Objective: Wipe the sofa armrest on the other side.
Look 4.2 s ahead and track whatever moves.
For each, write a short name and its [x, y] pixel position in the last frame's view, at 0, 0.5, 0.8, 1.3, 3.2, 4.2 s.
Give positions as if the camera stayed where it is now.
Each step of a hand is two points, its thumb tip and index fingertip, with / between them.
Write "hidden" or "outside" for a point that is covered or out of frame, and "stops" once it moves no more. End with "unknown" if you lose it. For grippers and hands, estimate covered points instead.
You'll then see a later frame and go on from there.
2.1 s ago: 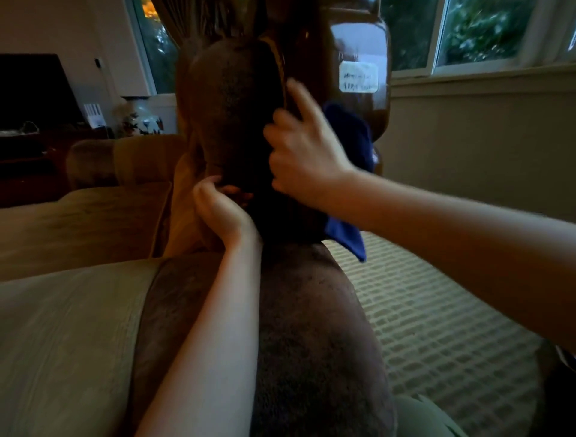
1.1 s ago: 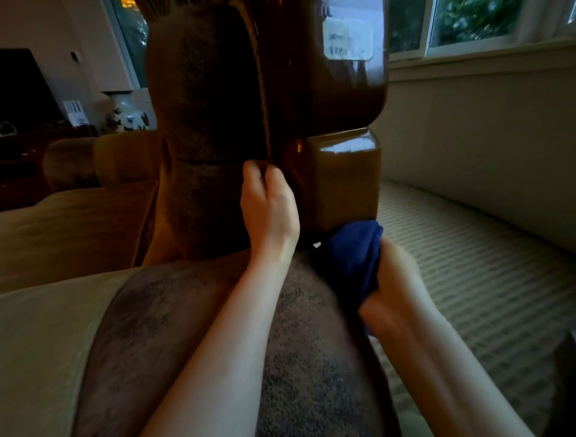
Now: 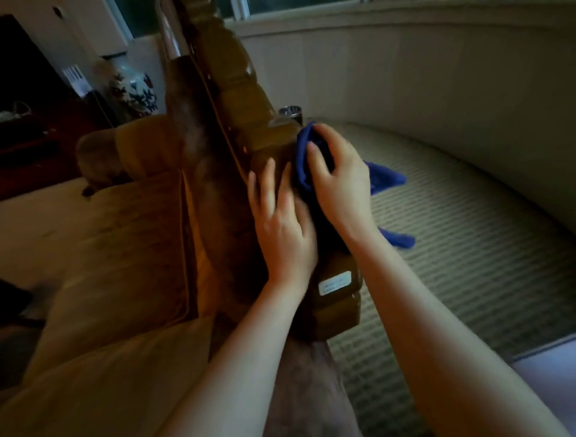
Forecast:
blue cleaning cloth: [328, 171] [324, 165] [314, 207] [287, 132] outside hidden
left hand: [294, 194]/[289, 173] [247, 153]/[247, 155] [244, 151]/[248, 152] [235, 175]/[232, 167] outside unknown
right hand: [313, 147]/[312, 124] [286, 160]/[289, 134] [322, 153]/[328, 151] [240, 143]/[237, 127] outside unknown

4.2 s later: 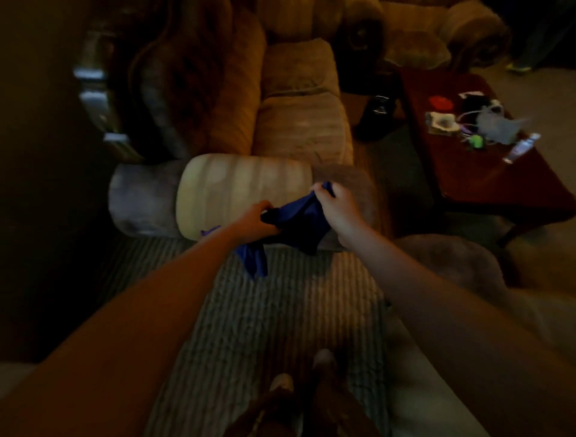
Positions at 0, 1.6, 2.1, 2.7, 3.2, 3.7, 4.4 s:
blue cleaning cloth: [295, 225] [133, 145] [127, 130] [121, 117] [144, 100] [121, 104] [122, 123]
left hand: [281, 228]/[276, 216] [74, 145]/[85, 142] [105, 126]/[106, 121] [121, 92]/[129, 101] [109, 52]/[113, 51] [113, 78]/[124, 76] [114, 75]/[123, 73]
right hand: [314, 183]/[310, 196] [134, 126]/[129, 129] unknown

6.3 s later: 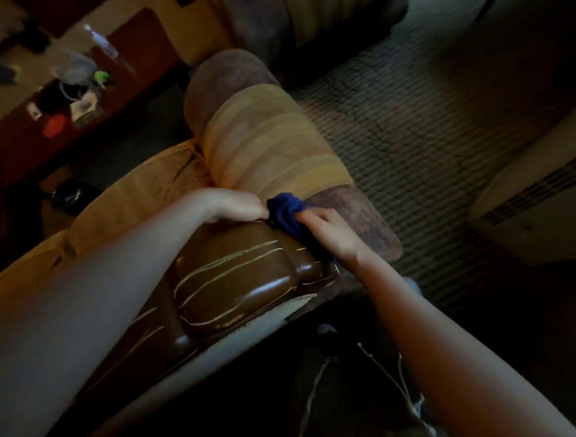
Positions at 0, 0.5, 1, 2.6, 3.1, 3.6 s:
blue cleaning cloth: [288, 214] [285, 214] [292, 222] [320, 218] [321, 224] [322, 229]
right hand: [294, 212]/[297, 229] [285, 206]/[285, 226] [291, 220]/[294, 228] [315, 230]/[301, 228] unknown

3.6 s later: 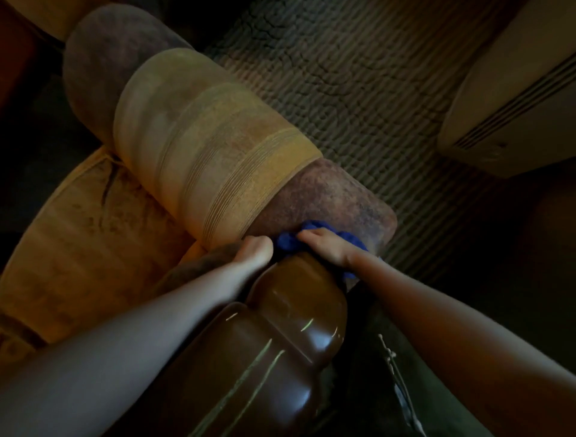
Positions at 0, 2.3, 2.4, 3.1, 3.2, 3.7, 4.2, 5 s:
blue cleaning cloth: [311, 238] [353, 289] [354, 290] [369, 302] [376, 295] [363, 329] [339, 345] [275, 295]
right hand: [296, 235]/[292, 249] [350, 299]/[350, 278] unknown

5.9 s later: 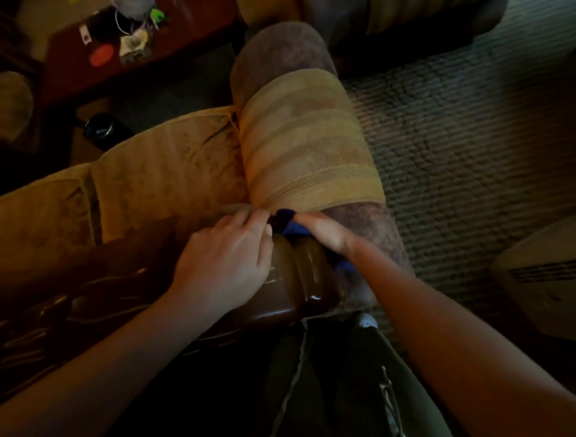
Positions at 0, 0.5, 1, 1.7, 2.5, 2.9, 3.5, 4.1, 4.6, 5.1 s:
blue cleaning cloth: [292, 226] [307, 234] [316, 235] [321, 300] [353, 301] [304, 348] [315, 331] [270, 380] [263, 337] [229, 313]
left hand: [266, 226]/[264, 215] [269, 226]/[265, 228] [266, 226]/[258, 242] [287, 235]/[287, 225] [311, 258]/[309, 242] [311, 260]/[312, 248] [308, 257]/[310, 241] [305, 242]/[304, 230] [226, 203]/[250, 227] [150, 215]/[183, 225]
right hand: [288, 218]/[279, 228] [306, 221]/[293, 229] [309, 222]/[299, 235] [303, 319]/[297, 291] [360, 300]/[366, 283] [281, 327]/[311, 325] [313, 341]/[330, 328] [218, 357]/[236, 351] [215, 367]/[213, 330] [209, 350]/[209, 309]

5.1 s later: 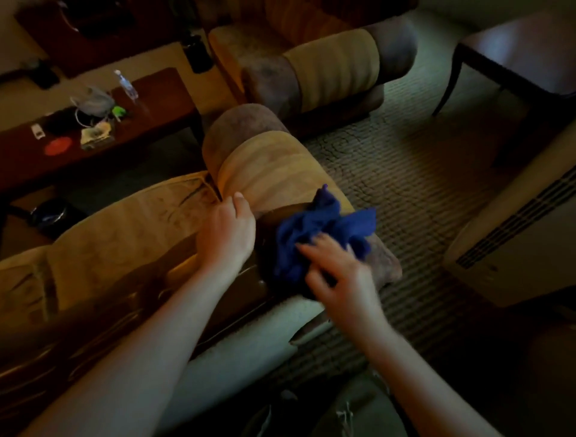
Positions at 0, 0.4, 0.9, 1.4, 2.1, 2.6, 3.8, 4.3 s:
blue cleaning cloth: [315, 236] [280, 229] [280, 233] [282, 233] [316, 214] [340, 225] [299, 215] [301, 215]
left hand: [234, 190]/[248, 205] [215, 192]/[238, 198] [220, 190]/[245, 196] [223, 190]/[247, 198] [236, 186]/[243, 178] [249, 195]/[255, 202] [236, 192]/[246, 202] [237, 191]/[245, 202]
right hand: [307, 266]/[295, 244] [271, 229]/[269, 212] [274, 236]/[274, 212] [276, 225]/[274, 208] [289, 188]/[291, 200] [308, 193]/[305, 205] [269, 192]/[266, 203] [288, 191]/[294, 212]

